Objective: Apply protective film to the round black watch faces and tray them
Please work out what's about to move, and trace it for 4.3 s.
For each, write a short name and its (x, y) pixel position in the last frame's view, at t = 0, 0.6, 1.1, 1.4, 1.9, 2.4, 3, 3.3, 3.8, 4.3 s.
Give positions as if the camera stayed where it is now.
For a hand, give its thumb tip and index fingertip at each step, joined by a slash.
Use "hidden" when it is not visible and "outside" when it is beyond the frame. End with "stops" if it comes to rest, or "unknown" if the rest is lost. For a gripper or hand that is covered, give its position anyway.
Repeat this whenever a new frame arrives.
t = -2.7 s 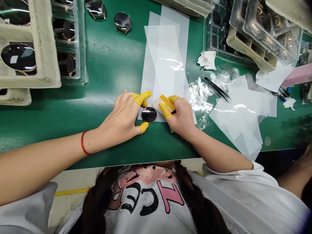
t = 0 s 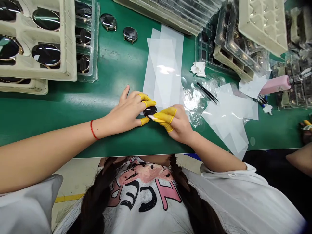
white scraper card with yellow edge: (156, 118) (157, 121) (149, 123) (163, 108) (153, 120) (156, 123) (158, 122) (162, 111) (155, 106) (154, 119)
right hand: (160, 120)/(151, 115) (162, 122)/(154, 118) (153, 125)/(148, 124) (165, 113)/(159, 108) (159, 122)/(153, 120) (163, 123)/(155, 122) (166, 121)/(158, 120) (162, 112)/(162, 114) (158, 105)/(159, 109) (157, 116)/(153, 120)

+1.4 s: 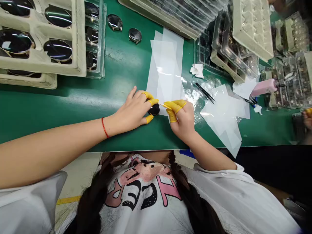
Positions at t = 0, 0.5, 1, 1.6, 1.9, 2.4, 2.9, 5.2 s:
white scraper card with yellow edge: (165, 106) (155, 117) (158, 120) (160, 120) (164, 108) (158, 104) (156, 117) (163, 97)
round black watch face: (154, 109) (153, 109) (153, 108) (152, 109) (152, 109) (153, 111) (153, 112) outside
round black watch face: (135, 36) (135, 36) (135, 36) (135, 36) (135, 36) (135, 36) (135, 36) (149, 62)
left hand: (149, 115)/(156, 103) (147, 115)/(153, 104) (145, 112)/(155, 101) (147, 111)/(157, 99) (149, 114)/(157, 97) (150, 114)/(158, 99) (147, 114)/(157, 103) (149, 74)/(152, 51)
right hand: (168, 110)/(162, 105) (162, 119)/(156, 116) (166, 119)/(158, 118) (168, 118)/(161, 117) (165, 109)/(165, 111) (161, 103)/(162, 107) (161, 113)/(157, 116) (213, 164)/(206, 164)

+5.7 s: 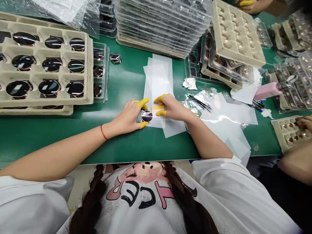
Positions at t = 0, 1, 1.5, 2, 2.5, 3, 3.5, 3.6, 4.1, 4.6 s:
white scraper card with yellow edge: (157, 110) (152, 113) (153, 106) (146, 113) (151, 104) (149, 105) (145, 115) (145, 120) (154, 115) (152, 125)
left hand: (146, 121)/(150, 102) (144, 122)/(149, 105) (143, 122)/(148, 102) (142, 122)/(148, 100) (144, 121)/(145, 107) (144, 120)/(144, 110) (146, 121)/(146, 116) (145, 121)/(149, 112) stops
right hand: (157, 113)/(154, 105) (150, 114)/(152, 115) (150, 107)/(156, 110) (146, 112)/(151, 115) (150, 102)/(152, 104) (149, 105)/(152, 108) (149, 116)/(147, 117) (148, 119)/(147, 120) (156, 117)/(149, 116) (158, 125)/(150, 127)

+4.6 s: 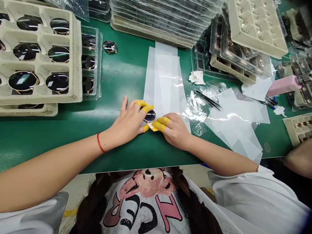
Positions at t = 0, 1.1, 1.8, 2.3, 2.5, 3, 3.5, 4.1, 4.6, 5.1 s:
white scraper card with yellow edge: (154, 126) (158, 115) (160, 109) (157, 106) (147, 114) (150, 102) (139, 115) (152, 113) (142, 117) (149, 117)
round black watch face: (150, 116) (148, 117) (149, 117) (148, 115) (146, 119) (149, 120) (148, 123) stops
left hand: (146, 123)/(151, 111) (146, 121)/(153, 105) (147, 120)/(153, 103) (148, 141)/(154, 117) (146, 142)/(155, 119) (143, 132)/(155, 125) (141, 131)/(149, 131) (145, 128)/(148, 99) (143, 127)/(146, 94) (142, 126)/(147, 97)
right hand: (161, 127)/(151, 128) (155, 114)/(164, 120) (155, 108)/(164, 114) (152, 111)/(154, 108) (145, 114)/(150, 116) (148, 103)/(146, 105) (141, 109)/(143, 118) (150, 117)/(154, 115) (143, 110)/(144, 118) (150, 113)/(155, 118)

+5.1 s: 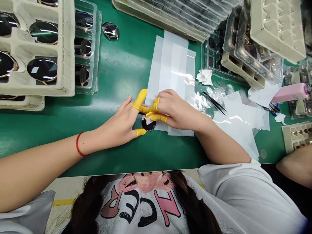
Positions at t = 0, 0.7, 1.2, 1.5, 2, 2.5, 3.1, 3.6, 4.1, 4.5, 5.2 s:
white scraper card with yellow edge: (150, 117) (145, 121) (155, 105) (144, 116) (157, 114) (154, 107) (157, 105) (150, 109) (143, 116) (155, 106) (165, 126)
left hand: (142, 126)/(150, 95) (145, 128)/(150, 94) (144, 128)/(150, 96) (143, 128)/(150, 97) (144, 128)/(150, 96) (144, 127)/(151, 96) (146, 127)/(152, 98) (145, 128)/(151, 103) (144, 128)/(148, 109) (144, 127)/(151, 102) (144, 127)/(153, 104)
right hand: (152, 113)/(157, 118) (147, 118)/(151, 120) (153, 109)/(155, 108) (147, 112)/(148, 117) (154, 116)/(163, 117) (153, 109)/(157, 113) (153, 109)/(163, 113) (154, 108)/(154, 113) (146, 114)/(148, 119) (151, 108)/(152, 111) (168, 123)/(171, 129)

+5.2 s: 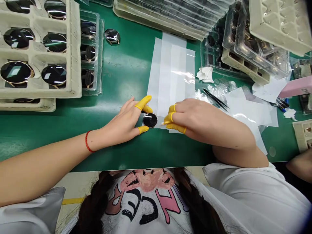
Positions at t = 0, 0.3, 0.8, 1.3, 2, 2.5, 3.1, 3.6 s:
white scraper card with yellow edge: (166, 124) (155, 126) (154, 120) (144, 115) (158, 106) (155, 103) (155, 103) (156, 100)
round black watch face: (150, 120) (149, 120) (149, 121) (149, 121) (142, 119) outside outside outside
round black watch face: (112, 36) (112, 36) (112, 36) (112, 36) (112, 36) (112, 36) (112, 36) (135, 54)
left hand: (146, 125)/(153, 103) (144, 124)/(152, 102) (146, 129)/(154, 102) (147, 127)/(153, 98) (146, 125)/(150, 100) outside (99, 34)/(97, 4) (135, 68)/(133, 27)
right hand: (168, 121)/(171, 126) (158, 124)/(162, 130) (152, 123)/(161, 123) (146, 107)/(148, 113) (152, 101)/(163, 104) (152, 98)/(164, 101) (152, 98)/(164, 101) (154, 103)/(161, 102)

